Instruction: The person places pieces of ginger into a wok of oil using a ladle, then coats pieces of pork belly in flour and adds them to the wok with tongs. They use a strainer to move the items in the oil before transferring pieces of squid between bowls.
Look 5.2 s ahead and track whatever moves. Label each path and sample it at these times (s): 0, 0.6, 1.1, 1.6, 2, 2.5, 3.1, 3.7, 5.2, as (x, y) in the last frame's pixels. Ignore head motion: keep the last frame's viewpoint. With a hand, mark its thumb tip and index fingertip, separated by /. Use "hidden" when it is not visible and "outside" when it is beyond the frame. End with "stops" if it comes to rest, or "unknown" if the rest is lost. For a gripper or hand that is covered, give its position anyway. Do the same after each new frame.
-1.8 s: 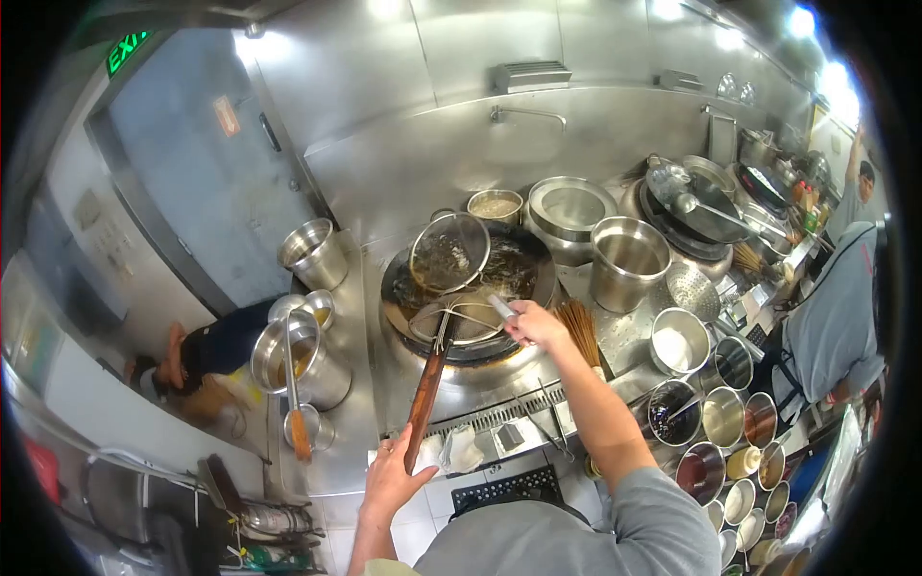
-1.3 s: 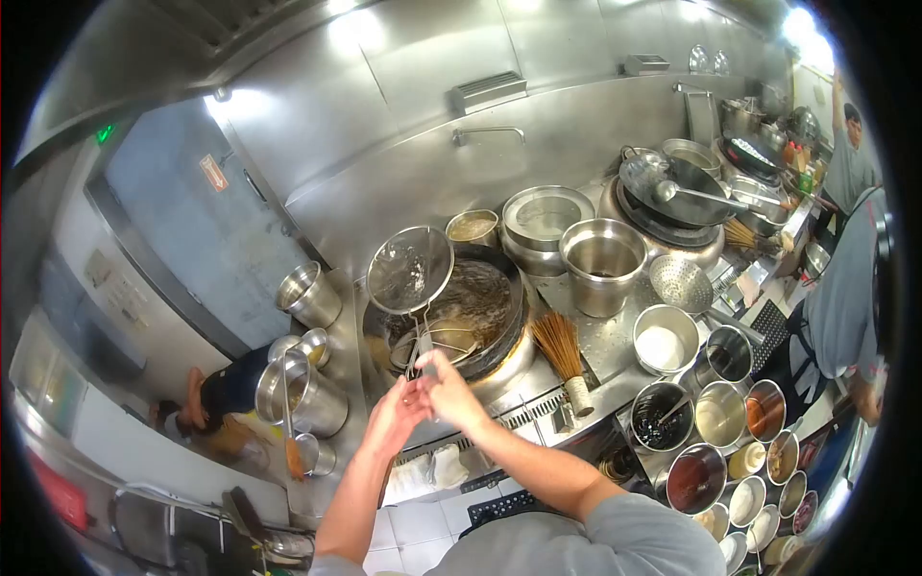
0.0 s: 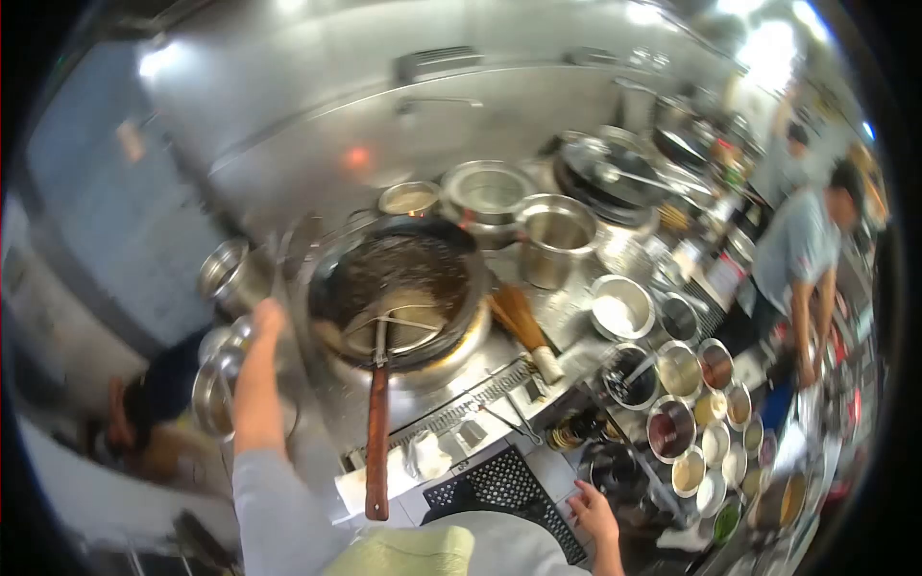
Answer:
fine mesh strainer with metal handle: (295, 248) (505, 190) (572, 215) (567, 216) (562, 217) stops
steel mixing bowl: hidden hidden hidden hidden hidden outside (615, 515) outside (333, 564)
pork belly piece: hidden hidden hidden hidden hidden outside (623, 523) outside (350, 571)
pork belly piece: hidden hidden hidden hidden hidden outside (614, 516) outside (337, 566)
pork belly piece: hidden hidden hidden hidden hidden outside (613, 515) outside (323, 561)
pork belly piece: hidden hidden hidden hidden hidden outside (614, 515) outside (308, 560)
left hand: (275, 308)/(274, 308) (497, 272)/(504, 271) (615, 270)/(619, 271) (685, 295)/(689, 307) (705, 474)/(707, 478) outside (579, 552)/(583, 537) outside outside
right hand: (571, 503)/(577, 485) (630, 548)/(638, 531) outside outside unknown

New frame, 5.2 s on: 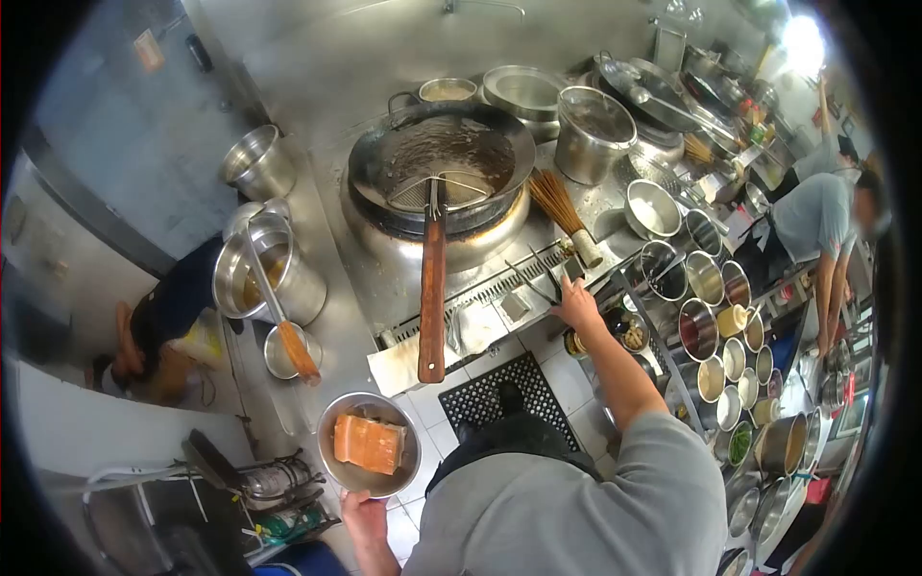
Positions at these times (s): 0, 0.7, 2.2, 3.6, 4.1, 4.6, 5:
steel mixing bowl: (369, 445) (387, 347) (424, 293) (435, 281) (462, 274) (434, 277) (427, 296)
metal tongs: (539, 281) (487, 332) (435, 104) (477, 72) (492, 225) (466, 91) (463, 101)
pork belly piece: (390, 449) (429, 345) (422, 154) stops
pork belly piece: (375, 445) (403, 339) (421, 312) (473, 149) stops
pork belly piece: (359, 441) (376, 336) (404, 305) (422, 293) (463, 263) (446, 114) (456, 136)
pork belly piece: (343, 438) (348, 332) (389, 296) (401, 282) (429, 272) (416, 277) (409, 298)
left hand: (363, 495)/(356, 469) (365, 402)/(366, 386) (420, 369)/(407, 343) (425, 353)/(418, 328) (439, 339)/(438, 318) (426, 354)/(413, 327) (429, 377)/(414, 348)
right hand: (553, 304)/(565, 281) (567, 312)/(526, 278) (495, 80)/(474, 62) (507, 66)/(505, 58) (555, 171)/(537, 166) (492, 78)/(494, 74) (476, 73)/(476, 70)

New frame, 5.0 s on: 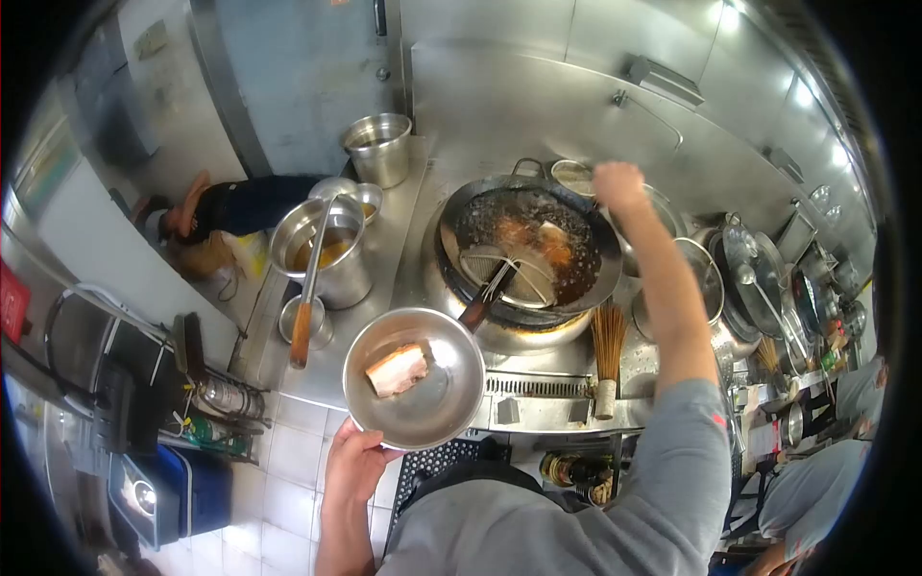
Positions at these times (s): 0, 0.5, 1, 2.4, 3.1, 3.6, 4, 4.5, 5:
steel mixing bowl: (413, 379) (448, 402) (470, 387) (155, 436) (189, 469) (390, 469) outside outside outside
metal tongs: (576, 204) (470, 394) (500, 375) (272, 279) (254, 268) hidden hidden hidden hidden
pork belly piece: (398, 370) (427, 386) (461, 385) hidden hidden hidden hidden hidden hidden
left hand: (377, 434)/(384, 404) (401, 442)/(407, 430) (422, 431)/(431, 411) (164, 489)/(156, 462) (191, 512)/(187, 490) (326, 494)/(353, 463) outside outside outside
right hand: (602, 184)/(605, 181) (551, 396)/(531, 359) (570, 379)/(552, 350) (297, 272)/(306, 257) (276, 325)/(277, 311) (542, 520)/(555, 494) outside outside outside

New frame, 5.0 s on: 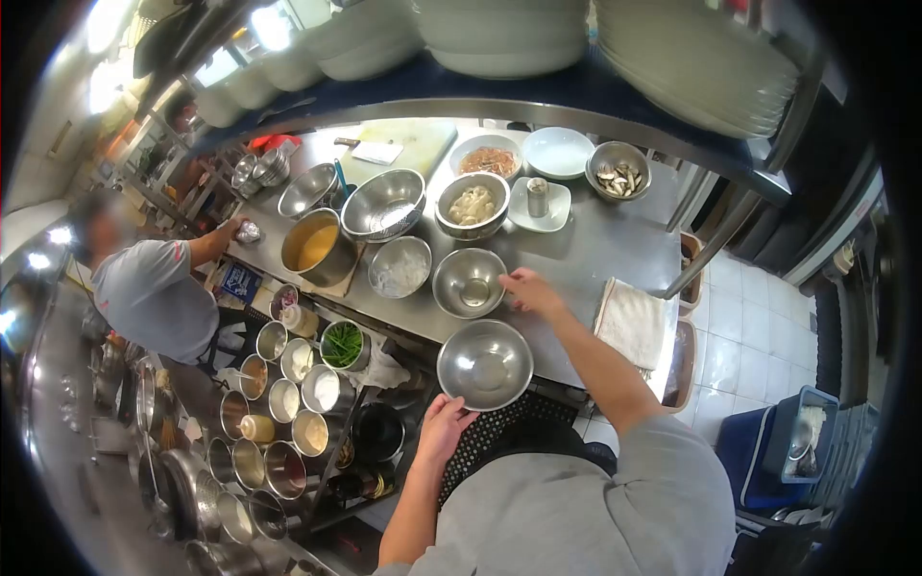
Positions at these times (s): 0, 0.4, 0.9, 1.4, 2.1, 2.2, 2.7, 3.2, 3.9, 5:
steel mixing bowl: (484, 366) (458, 359) (476, 320) (392, 170) (382, 156) stops
small empty steel bowl: (470, 282) (485, 285) (470, 313) (392, 166) (383, 156) stops
steel colander of squid: (473, 203) (473, 203) (473, 203) (473, 203) (473, 203) (473, 203) (473, 203) (472, 228) (476, 301) (496, 249)
steel bowl of squid pieces: (473, 232) (473, 232) (473, 232) (473, 232) (473, 232) (473, 232) (473, 232) (469, 259) (474, 321) (456, 321)
square white dish: (539, 204) (539, 204) (539, 204) (536, 216) (546, 245) (545, 234) (541, 209) (517, 206) stops
left hand: (460, 399)/(458, 402) (435, 392)/(432, 396) (449, 341)/(449, 341) (366, 194)/(370, 192) (377, 157)/(377, 156) (375, 157)/(375, 157) (468, 248)/(472, 254) (461, 261)/(458, 261) (449, 340)/(454, 334) (443, 347)/(446, 343)
right hand: (508, 280)/(512, 286) (524, 282)/(526, 288) (546, 246)/(547, 242) (541, 247)/(544, 247) (549, 284)/(554, 281) (547, 272)/(553, 270) (542, 241)/(546, 241) (542, 241)/(545, 241) (516, 241)/(520, 236) (542, 248)/(539, 250)

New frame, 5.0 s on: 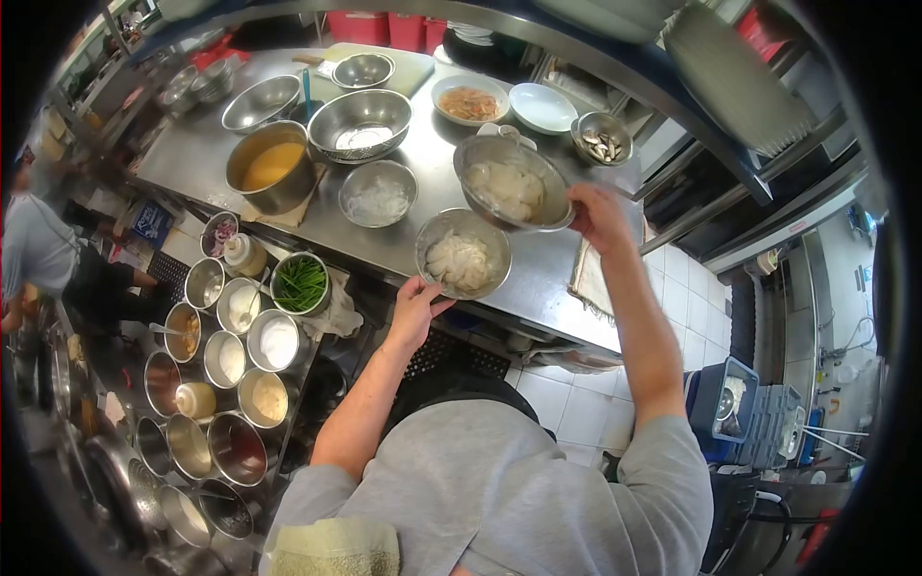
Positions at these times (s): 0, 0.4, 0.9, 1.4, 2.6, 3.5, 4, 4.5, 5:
steel colander of squid: (513, 184) (506, 220) (528, 192) (459, 203) (459, 220) stops
steel bowl of squid pieces: (462, 255) (463, 252) (484, 241) (551, 265) (544, 266) hidden hidden hidden hidden
left hand: (438, 285)/(441, 281) (444, 285)/(444, 284) (467, 274)/(466, 272) (517, 290)/(515, 290) (411, 372)/(411, 368) outside outside outside outside
right hand: (572, 190)/(566, 192) (552, 233)/(547, 234) (570, 212)/(565, 214) (502, 182)/(508, 184) (403, 312)/(395, 306) (385, 360)/(389, 361) (349, 425)/(349, 421) (227, 536)/(225, 532) (169, 557)/(176, 561)

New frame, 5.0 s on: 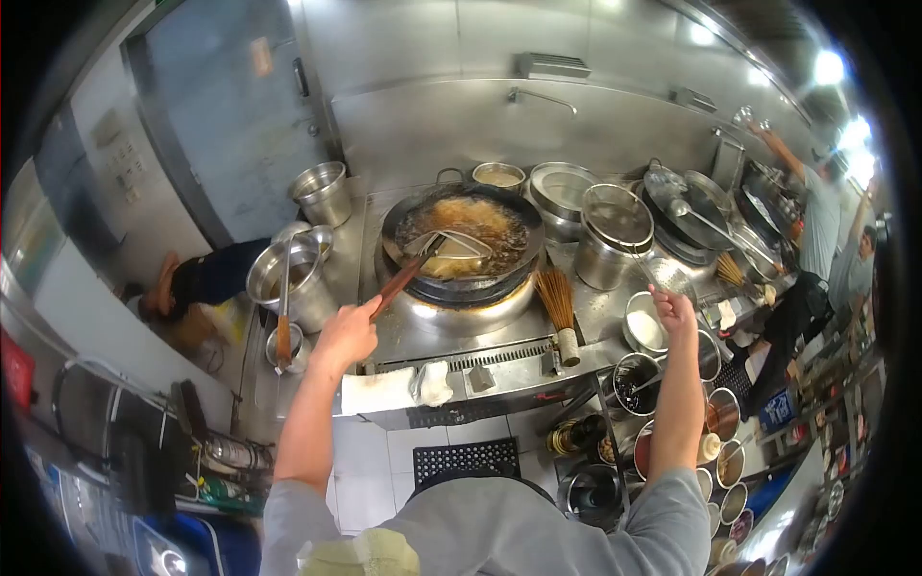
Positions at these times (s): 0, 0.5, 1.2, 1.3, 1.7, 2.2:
fine mesh strainer with metal handle: (618, 217) (476, 174) (438, 217) (438, 218) (459, 201) (456, 232)
wire skimmer with wooden handle: (429, 252) (438, 261) (428, 267) (426, 267) (427, 270) (443, 275)
left hand: (369, 329)/(375, 299) (382, 353)/(388, 321) (376, 358)/(379, 327) (374, 358)/(377, 327) (382, 364)/(383, 332) (393, 363)/(395, 352)
right hand: (662, 285)/(654, 286) (565, 242)/(556, 221) (554, 255)/(542, 244) (559, 256)/(541, 240) (546, 266)/(533, 245) (527, 318)/(521, 291)

